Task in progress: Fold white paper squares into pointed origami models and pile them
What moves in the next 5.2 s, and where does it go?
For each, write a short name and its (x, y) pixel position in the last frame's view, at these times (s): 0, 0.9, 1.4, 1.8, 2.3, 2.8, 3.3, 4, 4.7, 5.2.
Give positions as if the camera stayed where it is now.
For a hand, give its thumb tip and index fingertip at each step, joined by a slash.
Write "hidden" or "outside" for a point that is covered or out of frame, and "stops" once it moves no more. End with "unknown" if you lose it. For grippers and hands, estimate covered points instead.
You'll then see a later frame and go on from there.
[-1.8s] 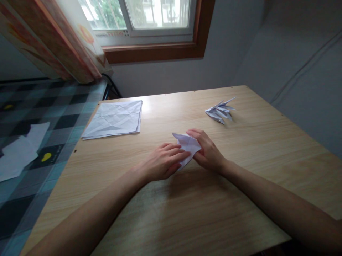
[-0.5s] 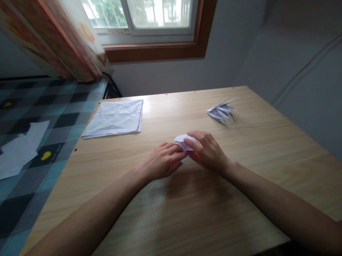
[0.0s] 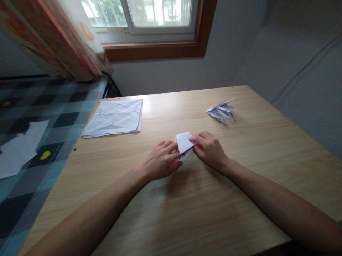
white folded origami paper: (185, 145) (185, 155) (186, 160) (187, 160) (186, 157) (175, 144) (176, 145) (178, 145) (186, 158) (183, 154)
left hand: (182, 162)/(184, 155) (174, 149)/(178, 141) (181, 158)/(177, 158) (179, 158)/(184, 151) (178, 158)/(183, 147) (173, 148)/(170, 143) (173, 148)/(170, 141) (177, 153)/(170, 142) (179, 163)/(182, 146) (174, 150)/(176, 146)
right hand: (193, 144)/(189, 142) (191, 146)/(185, 142) (193, 152)/(189, 156) (190, 166)/(188, 171) (194, 189)/(195, 195) (181, 173)/(177, 154) (182, 194)/(183, 159) (184, 165)/(191, 161) (194, 152)/(186, 150) (191, 147)/(193, 152)

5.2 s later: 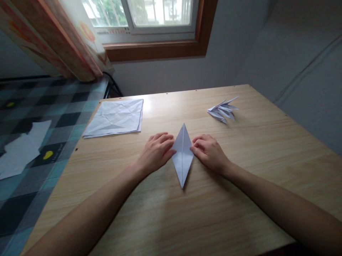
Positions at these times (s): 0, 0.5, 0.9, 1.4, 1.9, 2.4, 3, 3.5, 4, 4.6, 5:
white folded origami paper: (183, 154) (181, 155) (181, 156) (202, 127) (184, 151) (183, 150) (184, 150) (184, 152) (182, 155) stops
left hand: (175, 151)/(176, 146) (173, 149)/(171, 150) (174, 146)/(172, 148) (171, 143)/(169, 136) (174, 150)/(178, 152) (177, 150)/(174, 145) (175, 153)/(177, 152) (180, 156)/(176, 150) (174, 149)/(171, 146) (179, 155)/(178, 156) (179, 156)/(181, 156)
right hand: (191, 147)/(194, 152) (188, 151)/(191, 146) (188, 151)/(188, 150) (207, 132)/(210, 133) (196, 151)/(192, 155) (191, 148)/(189, 143) (197, 147)/(192, 149) (192, 153)/(189, 154) (186, 167)/(189, 171) (184, 164)/(182, 165) (183, 163)/(180, 153)

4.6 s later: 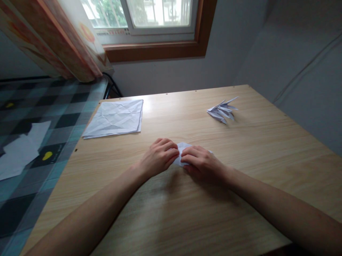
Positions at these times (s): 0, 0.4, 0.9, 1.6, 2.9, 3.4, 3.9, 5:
right hand: (184, 165)/(181, 165) (183, 163)/(180, 153) (183, 163)/(181, 144) (184, 165)/(182, 145) (187, 157)/(189, 161) (188, 153)/(186, 155) (189, 154)/(187, 157) (188, 154)/(182, 147)

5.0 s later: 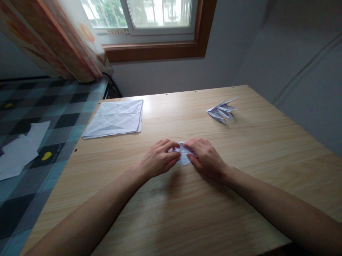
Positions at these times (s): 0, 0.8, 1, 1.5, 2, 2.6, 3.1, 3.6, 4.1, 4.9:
left hand: (179, 158)/(181, 157) (180, 159)/(182, 156) (180, 159)/(183, 157) (180, 158)/(182, 156) (179, 159)/(182, 157) (181, 163)/(182, 157) (178, 158)/(181, 156) (177, 155)/(178, 153) (181, 158)/(172, 159) (178, 152)/(175, 147)
right hand: (188, 154)/(182, 147) (186, 156)/(179, 154) (187, 157)/(180, 155) (188, 154)/(193, 156) (191, 160)/(187, 162) (192, 160)/(194, 163) (191, 159)/(191, 161) (185, 177)/(183, 158) (190, 157)/(190, 161) (190, 150)/(193, 152)

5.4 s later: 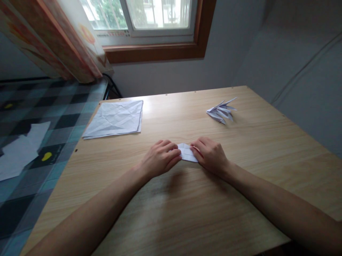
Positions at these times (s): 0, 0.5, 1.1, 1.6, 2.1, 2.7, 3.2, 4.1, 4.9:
right hand: (192, 147)/(192, 150) (193, 163)/(185, 165) (189, 155)/(186, 153) (190, 153)/(192, 156) (189, 152)/(183, 147) (190, 150)/(186, 148) (191, 155)/(186, 157) (190, 164)/(189, 168) (189, 160)/(188, 163)

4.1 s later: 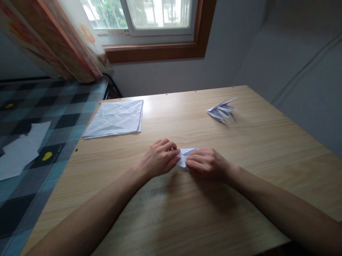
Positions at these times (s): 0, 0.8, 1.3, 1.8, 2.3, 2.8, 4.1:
white folded origami paper: (185, 156) (184, 154) (184, 155) (183, 154) (184, 155) (185, 155) (180, 142)
left hand: (180, 157)/(180, 154) (181, 157)/(180, 154) (181, 157)/(179, 154) (181, 157)/(180, 154) (181, 157)/(180, 154) (181, 158)/(180, 153) (186, 153)/(185, 146)
right hand: (190, 164)/(189, 168) (189, 160)/(188, 163) (189, 156)/(185, 156) (187, 158)/(184, 151) (185, 159)/(184, 151) (187, 159)/(185, 150) (187, 148)/(193, 148)

